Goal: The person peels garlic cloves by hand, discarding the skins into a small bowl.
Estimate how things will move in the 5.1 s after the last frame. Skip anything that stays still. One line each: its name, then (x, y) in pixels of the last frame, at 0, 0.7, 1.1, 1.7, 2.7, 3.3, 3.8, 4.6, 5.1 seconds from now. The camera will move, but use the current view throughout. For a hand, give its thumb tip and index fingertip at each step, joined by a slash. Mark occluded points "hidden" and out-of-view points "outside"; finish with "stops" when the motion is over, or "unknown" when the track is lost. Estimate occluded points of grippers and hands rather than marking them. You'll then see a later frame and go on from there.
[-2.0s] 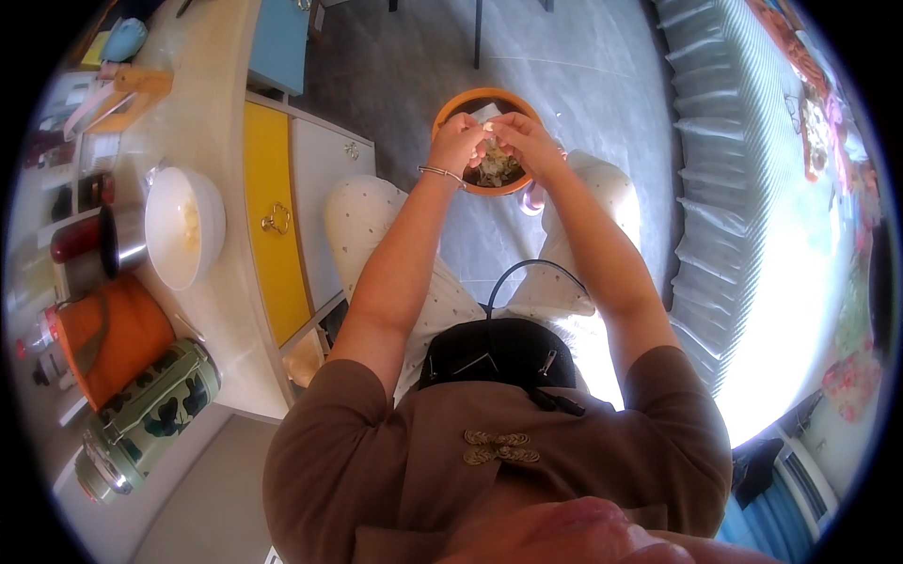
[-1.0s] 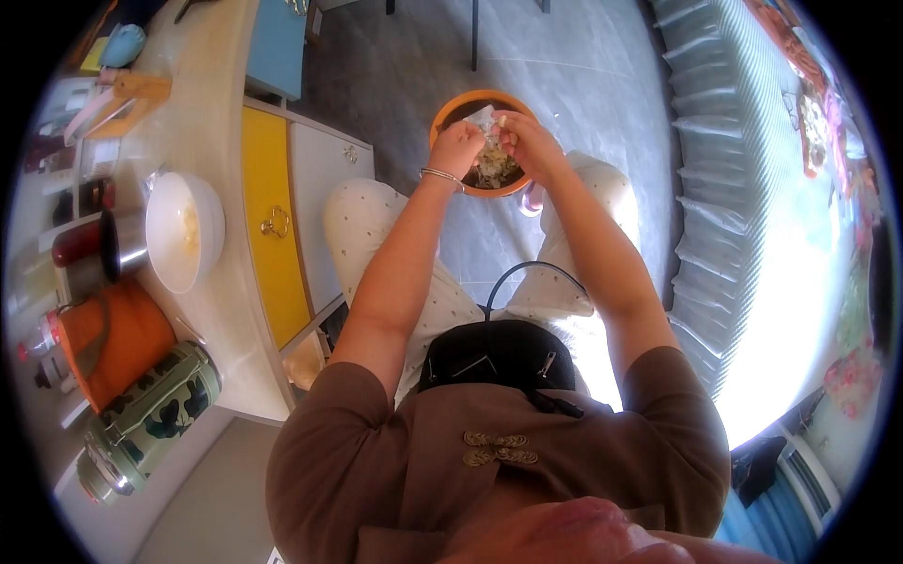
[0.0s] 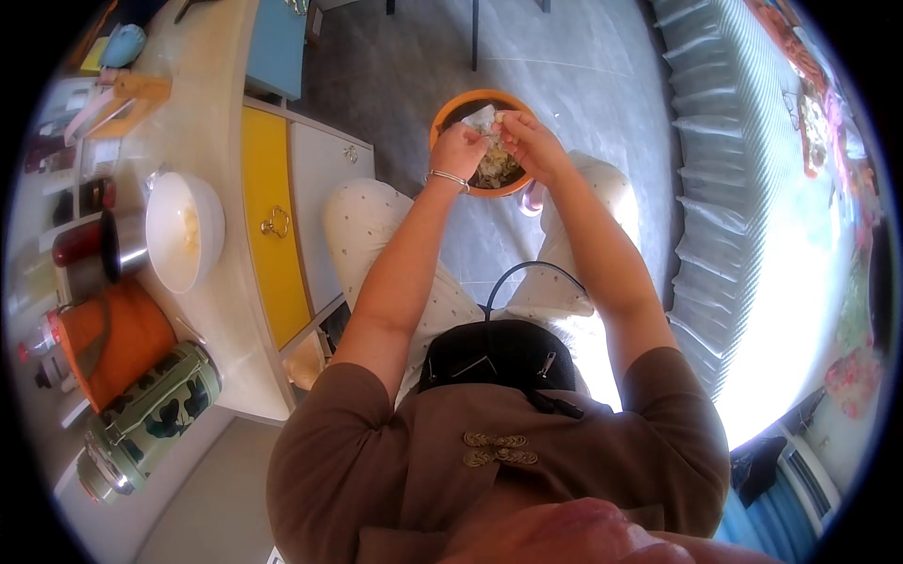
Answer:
right hand: (509, 115)/(497, 116) (494, 130)/(494, 130) (495, 127)/(486, 126) (494, 128)/(482, 125) (501, 124)/(490, 117) (493, 130)/(484, 124) stops

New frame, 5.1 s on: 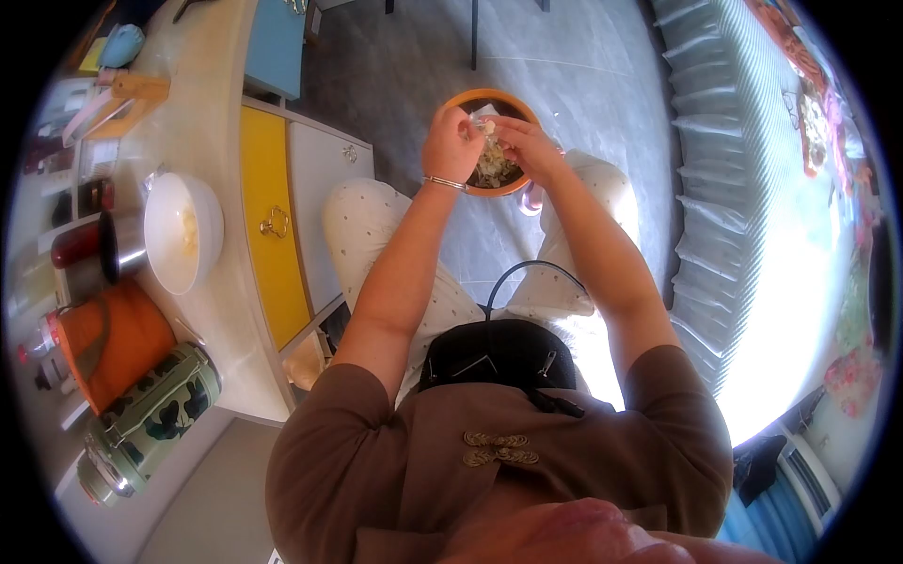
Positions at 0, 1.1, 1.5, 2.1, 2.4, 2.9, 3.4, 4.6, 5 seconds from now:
left hand: (472, 129)/(467, 122) (489, 126)/(481, 121) (483, 131)/(478, 127) (486, 129)/(479, 125) (482, 127)/(475, 126) (485, 120)/(485, 136) stops

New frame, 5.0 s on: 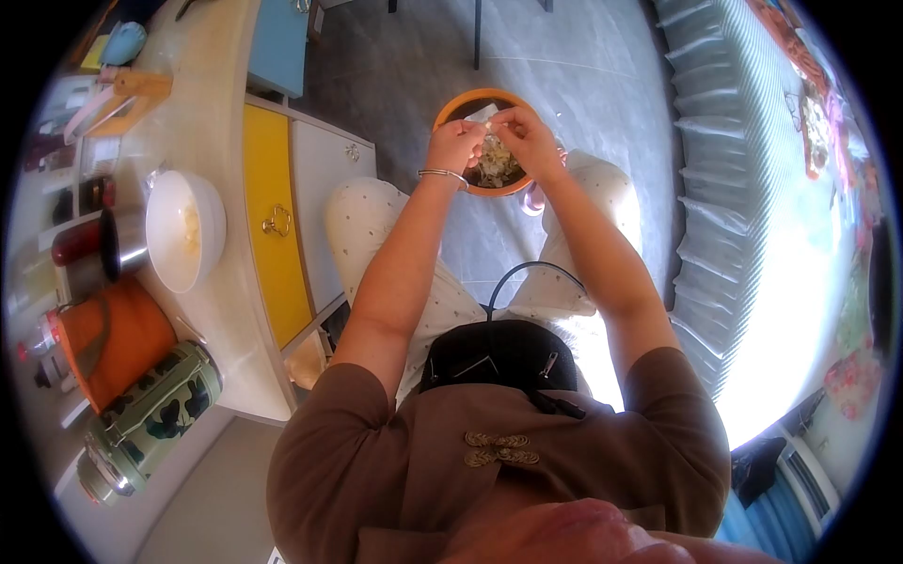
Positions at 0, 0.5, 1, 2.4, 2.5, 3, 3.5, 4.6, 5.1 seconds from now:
small pale garlic clove: (488, 125) (489, 124) (489, 124) (490, 129) (490, 129) (509, 120) (490, 124) (490, 132) hidden
right hand: (497, 128)/(495, 122) (497, 123)/(491, 115) (497, 122)/(490, 114) (497, 129)/(485, 119) (496, 129)/(484, 120) (512, 117)/(497, 112) (501, 120)/(494, 123) (497, 127)/(506, 131) (502, 140)/(509, 138)

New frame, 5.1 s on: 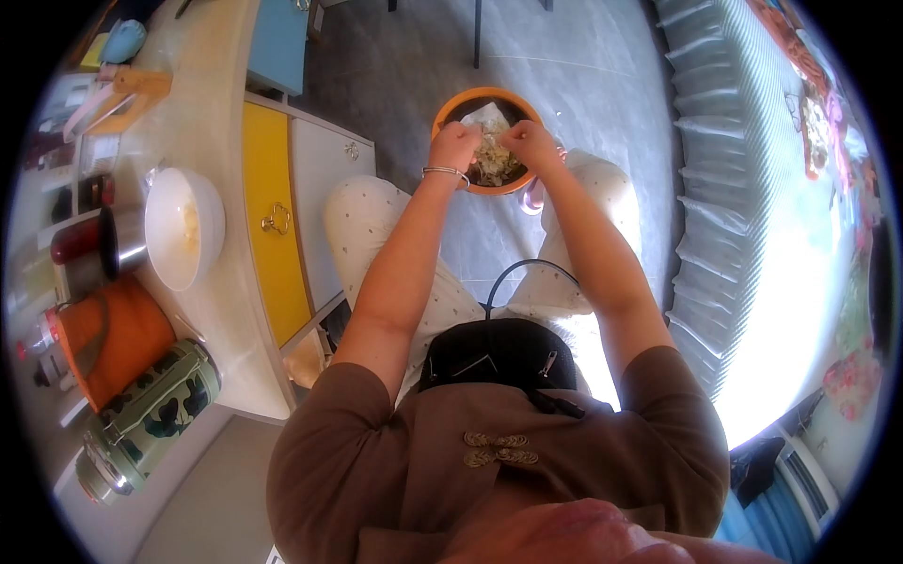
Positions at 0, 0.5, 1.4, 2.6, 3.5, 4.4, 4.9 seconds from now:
small pale garlic clove: hidden hidden (468, 146) (490, 124) stops
left hand: (479, 128)/(474, 141) (464, 116)/(482, 130) (452, 109)/(484, 124) (485, 123)/(487, 132) stops
right hand: (501, 139)/(508, 137) (506, 122)/(495, 129) (479, 149)/(477, 141) (499, 121)/(491, 125) (493, 127)/(489, 130) (497, 124)/(489, 126) (500, 122)/(495, 127)

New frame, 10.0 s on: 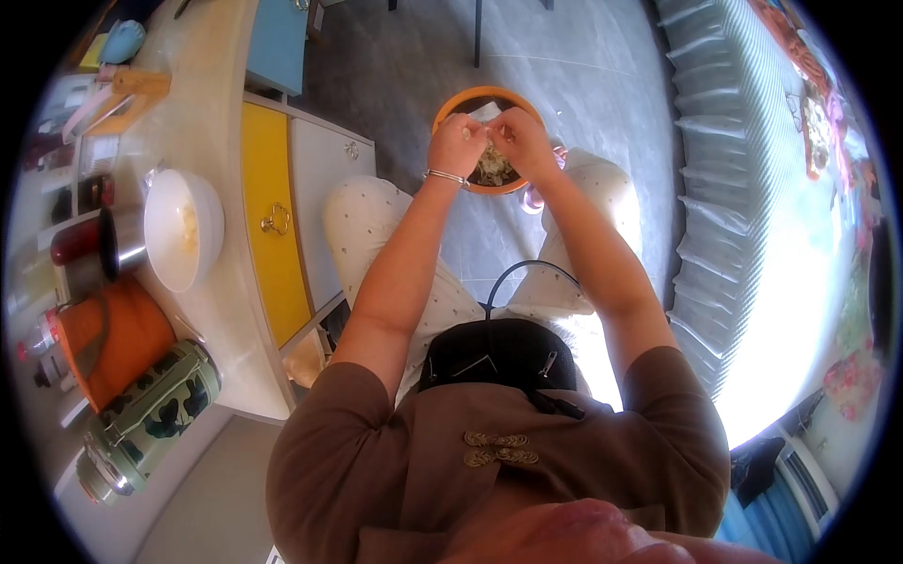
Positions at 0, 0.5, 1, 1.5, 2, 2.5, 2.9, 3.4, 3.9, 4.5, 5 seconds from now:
small pale garlic clove: (490, 128) (489, 128) (489, 131) (497, 120) (493, 122) (501, 120) (515, 112) (508, 118) (488, 124) (476, 119) (476, 121)
right hand: (492, 132)/(494, 126) (490, 134)/(491, 128) (494, 136)/(491, 129) (500, 123)/(495, 116) (498, 123)/(496, 125) (505, 118)/(502, 122) (522, 108)/(517, 114) (516, 113)/(512, 117) (500, 126)/(493, 116) (501, 133)/(497, 128) (501, 131)/(499, 130)

